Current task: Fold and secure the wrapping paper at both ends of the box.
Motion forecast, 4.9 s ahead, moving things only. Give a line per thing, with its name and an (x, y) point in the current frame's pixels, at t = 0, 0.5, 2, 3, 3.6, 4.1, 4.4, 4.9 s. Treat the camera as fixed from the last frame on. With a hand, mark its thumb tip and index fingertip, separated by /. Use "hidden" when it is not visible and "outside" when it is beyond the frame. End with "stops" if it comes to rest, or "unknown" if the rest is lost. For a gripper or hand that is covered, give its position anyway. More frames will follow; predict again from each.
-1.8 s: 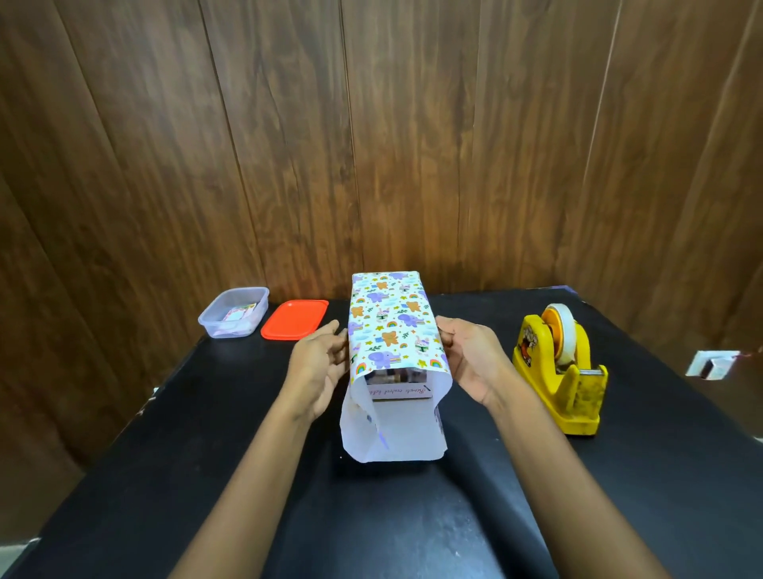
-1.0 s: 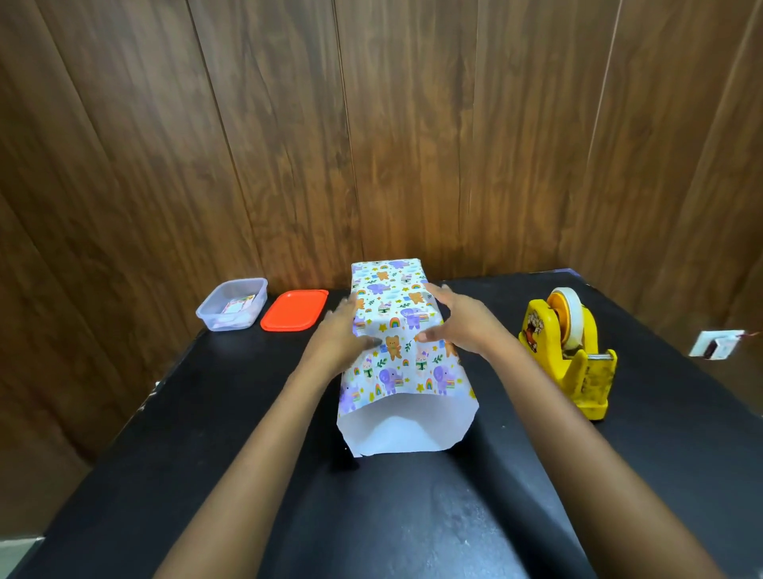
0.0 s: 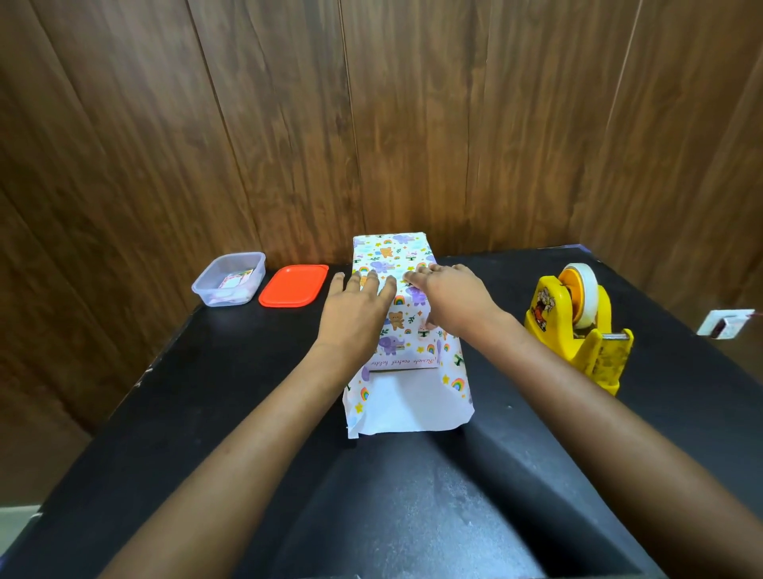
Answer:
piece of clear tape: hidden hidden (610, 330) (612, 336) (534, 322) (394, 360) (396, 359) hidden
right hand: (421, 314)/(404, 265) (430, 306)/(401, 261) (615, 328)/(610, 333) (611, 334)/(603, 360) (530, 329)/(530, 344) (391, 356)/(392, 371) (399, 355)/(397, 366) (425, 367)/(410, 347)

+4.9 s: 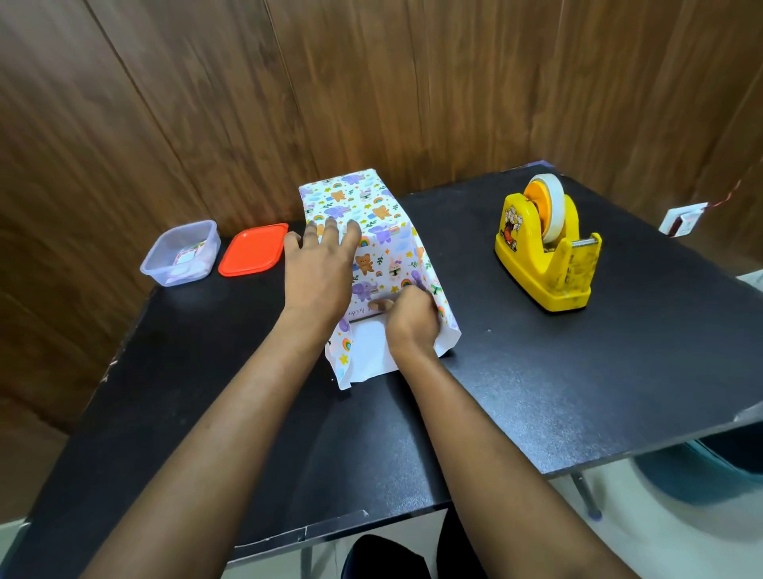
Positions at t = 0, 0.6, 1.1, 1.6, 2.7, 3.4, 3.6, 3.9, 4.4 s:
box in patterned wrapping paper: (365, 257) (364, 255) (342, 242) (347, 259) (349, 260) (345, 266) (343, 265) (343, 269) (347, 271)
left hand: (335, 262)/(347, 213) (337, 267)/(346, 211) (342, 322)/(297, 264) (253, 334)/(279, 333) (332, 251)/(324, 227) (323, 360)/(309, 333) (317, 379)/(335, 340) (321, 386)/(329, 361) (357, 280)/(336, 229)
right hand: (401, 306)/(384, 289) (422, 223)/(420, 236) (387, 185)/(370, 220) (369, 234)/(366, 242) (361, 271)/(339, 230) (325, 259)/(311, 248) (323, 264)/(305, 246) (339, 273)/(307, 248) (364, 255)/(342, 244)

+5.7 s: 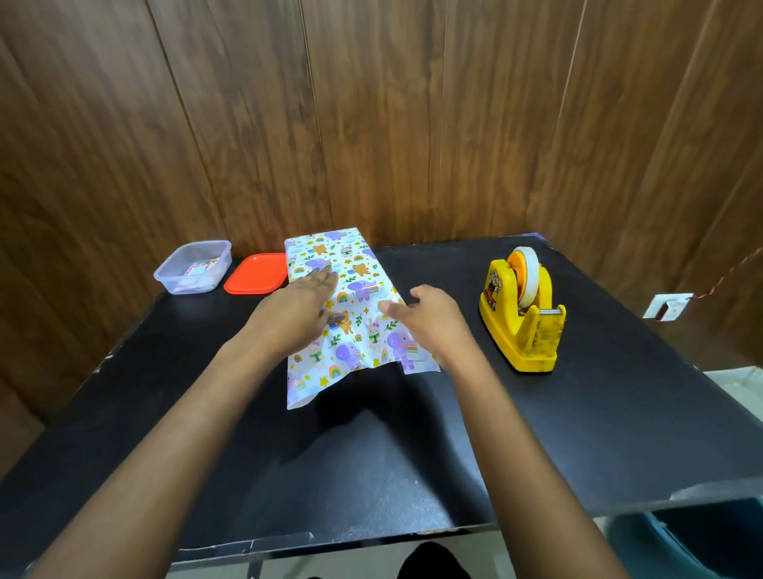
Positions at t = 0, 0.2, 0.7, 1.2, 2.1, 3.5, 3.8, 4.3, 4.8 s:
left hand: (343, 306)/(337, 260) (340, 306)/(337, 260) (341, 332)/(333, 263) (337, 359)/(303, 322) (290, 379)/(288, 361) (271, 399)/(256, 354) (337, 328)/(303, 258) (332, 335)/(317, 262) (340, 343)/(319, 262)
right hand: (382, 302)/(398, 311) (383, 306)/(403, 318) (357, 327)/(339, 261) (361, 326)/(336, 261) (353, 326)/(335, 262) (351, 323)/(336, 264) (350, 325)/(333, 262) (383, 297)/(381, 266) (388, 355)/(402, 310)

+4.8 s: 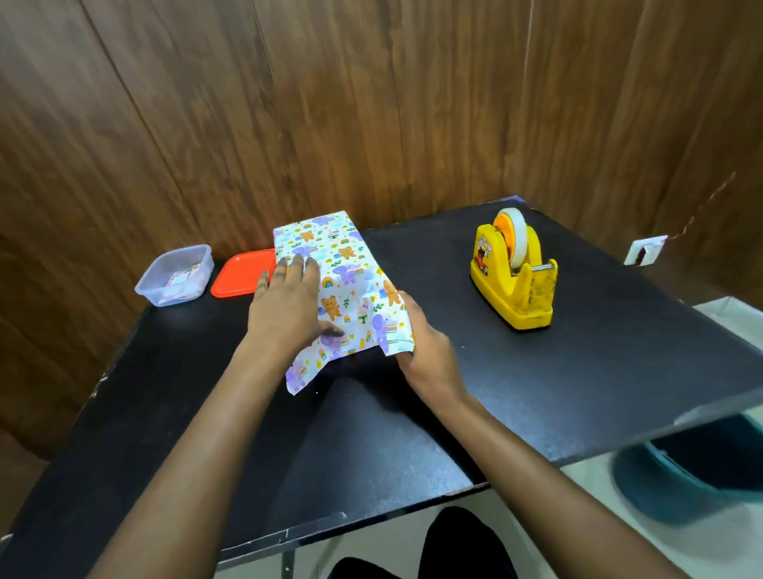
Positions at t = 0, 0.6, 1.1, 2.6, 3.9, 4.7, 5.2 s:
right hand: (392, 332)/(400, 287) (394, 326)/(399, 330) (390, 341)/(388, 342) (373, 311)/(393, 290) (531, 243)/(533, 246) (540, 273)/(538, 285) (538, 271)/(536, 287)

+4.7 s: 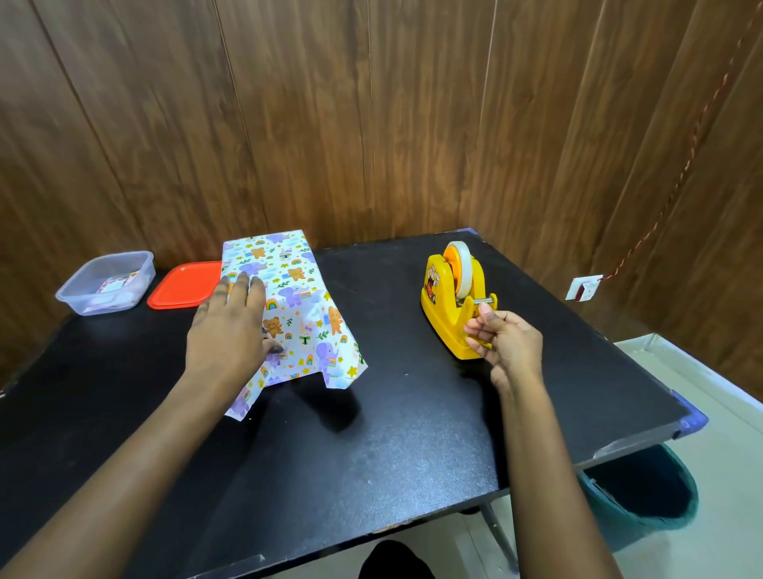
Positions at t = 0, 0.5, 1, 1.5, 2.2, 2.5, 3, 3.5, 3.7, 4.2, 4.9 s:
box in patterned wrapping paper: (279, 308) (278, 309) (286, 306) (276, 307) (279, 304) (281, 304) (280, 307) (275, 309) (273, 308) (265, 313) (308, 317)
piece of clear tape: (482, 304) (481, 304) (414, 321) (284, 387) (284, 361) (290, 360) hidden hidden hidden hidden hidden
left hand: (282, 344)/(254, 276) (279, 348)/(252, 279) (284, 341)/(258, 274) (276, 335)/(253, 271) (271, 333)/(255, 273) (270, 334)/(255, 279) (281, 337)/(257, 289) (278, 333)/(255, 288) (267, 317)/(252, 278) (226, 316)/(221, 282) (252, 344)/(271, 342)
right hand: (481, 305)/(478, 317) (479, 304)/(476, 318) (408, 327)/(412, 336) (285, 391)/(281, 402) (288, 361)/(277, 371) (288, 358)/(285, 373) (293, 367)/(288, 374) (279, 409)/(266, 405) (326, 328)/(311, 332) (338, 303)/(329, 325) (332, 286)/(326, 273)

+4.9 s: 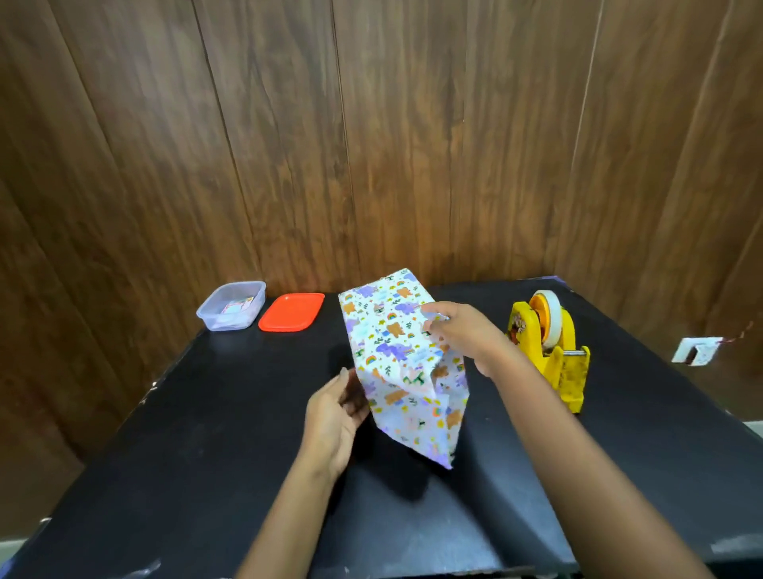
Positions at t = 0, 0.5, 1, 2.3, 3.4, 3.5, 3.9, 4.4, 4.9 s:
left hand: (349, 371)/(366, 371) (388, 356)/(395, 369) (388, 375)/(386, 376) (426, 412)/(416, 401) (410, 432)/(408, 438) (407, 435)/(407, 437) (405, 430)/(407, 435) (413, 433)/(408, 450) (403, 395)/(404, 392)
right hand: (422, 325)/(416, 313) (427, 342)/(434, 367) (448, 357)/(438, 397) (430, 416)/(414, 387) (435, 396)/(429, 388) (441, 385)/(427, 383) (426, 415)/(424, 395) (425, 403)/(417, 403) (434, 401)/(422, 403)

